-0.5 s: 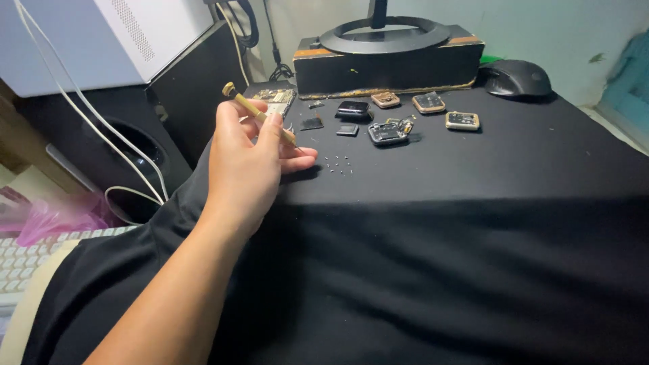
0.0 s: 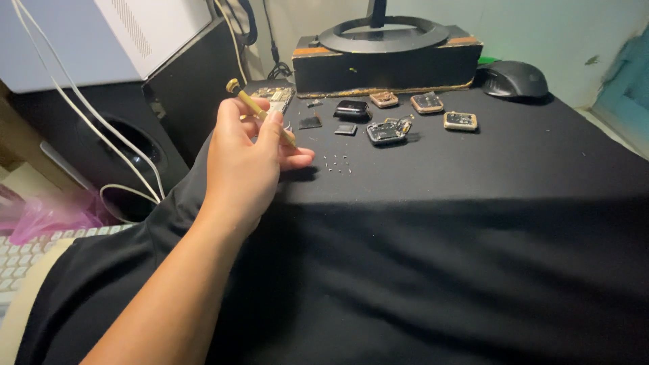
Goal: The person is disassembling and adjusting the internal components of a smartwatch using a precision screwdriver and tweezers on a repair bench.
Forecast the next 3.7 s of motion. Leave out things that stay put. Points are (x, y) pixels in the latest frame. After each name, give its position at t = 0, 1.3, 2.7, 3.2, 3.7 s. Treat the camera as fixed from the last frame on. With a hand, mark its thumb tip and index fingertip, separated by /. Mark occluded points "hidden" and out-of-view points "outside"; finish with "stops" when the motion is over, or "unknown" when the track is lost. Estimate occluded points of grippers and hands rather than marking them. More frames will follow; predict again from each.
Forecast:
gold precision screwdriver: (261, 113) (275, 109) (349, 104) (350, 106) (354, 107)
opened dark smartwatch body: (387, 132) (388, 157) stops
left hand: (276, 112)/(268, 112) (287, 111)/(275, 103) (363, 106)/(329, 67) (365, 107)/(332, 68) (372, 110)/(339, 66)
right hand: (404, 39)/(418, 55) (383, 176)/(383, 153) (393, 150)/(393, 151) (392, 151)/(395, 155) (393, 152)/(400, 157)

